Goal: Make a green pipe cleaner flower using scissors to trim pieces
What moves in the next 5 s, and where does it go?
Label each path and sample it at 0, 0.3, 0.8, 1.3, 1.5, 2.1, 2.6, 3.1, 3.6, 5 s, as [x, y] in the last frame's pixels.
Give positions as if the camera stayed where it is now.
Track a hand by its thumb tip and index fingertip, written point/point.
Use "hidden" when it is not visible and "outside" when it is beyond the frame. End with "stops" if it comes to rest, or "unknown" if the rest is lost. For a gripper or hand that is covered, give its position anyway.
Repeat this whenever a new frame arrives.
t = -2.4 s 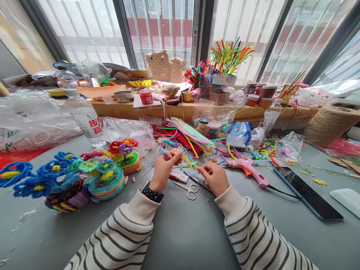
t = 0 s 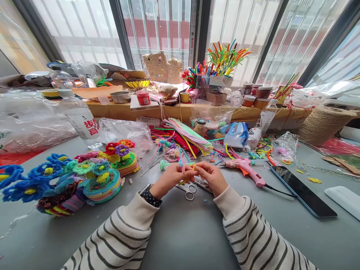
blue and pink pipe cleaner pieces: [182, 164] [180, 162] [176, 161] [173, 158] [169, 157] [173, 159] [173, 159] [170, 157] stops
left hand: [198, 174]/[196, 182] [195, 172]/[196, 176] [193, 169]/[192, 171] [190, 164]/[185, 167] [188, 160]/[182, 164] [192, 166]/[188, 162] [194, 167]/[187, 160] [191, 165]/[181, 158] [192, 164]/[184, 159] [192, 165]/[186, 160]

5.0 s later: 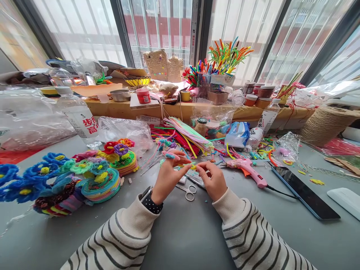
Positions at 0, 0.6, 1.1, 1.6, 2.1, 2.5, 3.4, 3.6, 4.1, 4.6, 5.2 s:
short yellow pipe cleaner piece: [192, 167] [192, 174] [191, 174] [192, 171] [190, 177] [182, 159] [189, 161] [186, 156] [186, 156] [184, 152] [188, 160]
blue and pink pipe cleaner pieces: [172, 156] [180, 162] [179, 162] [180, 163] [178, 162] [166, 157] [171, 159] [170, 157] [165, 157] [161, 153] [170, 156]
left hand: [192, 165]/[186, 160] [196, 171]/[197, 171] [194, 169]/[194, 171] [194, 168]/[193, 168] [195, 167]/[196, 169] [183, 157]/[183, 158] [190, 163]/[188, 165] [186, 159]/[185, 160] [185, 159]/[181, 159] [180, 155]/[175, 154] [187, 163]/[185, 162]
right hand: [199, 167]/[196, 169] [197, 168]/[192, 165] [197, 170]/[192, 168] [195, 171]/[193, 175] [194, 172]/[192, 180] [190, 186]/[191, 187] [198, 195]/[197, 193] [200, 197]/[198, 194] [203, 201]/[202, 195] [200, 194]/[200, 195] [198, 173]/[196, 177]

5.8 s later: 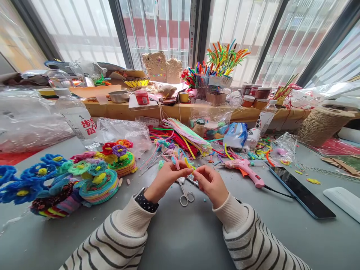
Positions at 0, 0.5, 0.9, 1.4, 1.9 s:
short yellow pipe cleaner piece: [190, 166] [191, 169] [185, 164] [169, 152] [168, 152]
blue and pink pipe cleaner pieces: [175, 162] [176, 162] [172, 159] [162, 156] [162, 156]
left hand: [193, 170]/[191, 173] [192, 169]/[191, 174] [188, 163]/[187, 168] [175, 155]/[175, 159] [173, 153]/[175, 158]
right hand: [194, 172]/[194, 176] [193, 173]/[193, 178] [193, 175]/[192, 174] [183, 149]/[182, 151] [192, 143]/[188, 143]

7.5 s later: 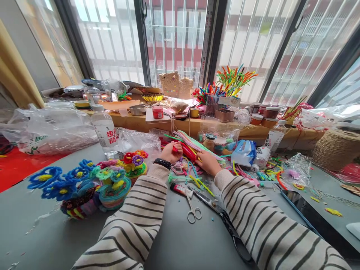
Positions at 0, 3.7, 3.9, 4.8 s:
bundle of red pipe cleaners: [188, 152] [206, 159] [234, 173] [351, 183]
left hand: [178, 142]/[179, 142] [202, 174]/[201, 181] [198, 183]/[196, 189] [193, 172]/[191, 176]
right hand: [196, 160]/[196, 160] [213, 147]/[200, 148] [228, 160]/[225, 172] outside

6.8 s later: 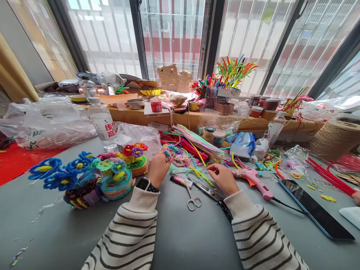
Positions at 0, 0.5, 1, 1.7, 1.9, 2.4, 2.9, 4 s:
blue and pink pipe cleaner pieces: [167, 154] [167, 157] [164, 153] [155, 150] [156, 152] [159, 154] hidden [197, 161]
light green pipe cleaner: [181, 170] [181, 170] [181, 165] [181, 162] [183, 161] [179, 180] hidden hidden
yellow-green pipe cleaner piece: [205, 178] [204, 177] [203, 179] [193, 177] [192, 177] [198, 174] [201, 171] [206, 180]
left hand: [173, 158]/[174, 158] [173, 162]/[167, 164] [168, 157]/[165, 158] [172, 152]/[168, 150] [173, 153]/[167, 151] [177, 158]/[172, 156] unknown
right hand: [209, 170]/[206, 171] [207, 169]/[206, 176] [204, 172]/[204, 175] [198, 176]/[197, 177] [198, 177]/[196, 179] [203, 175]/[199, 171] [203, 171]/[199, 169] [206, 167]/[204, 169]

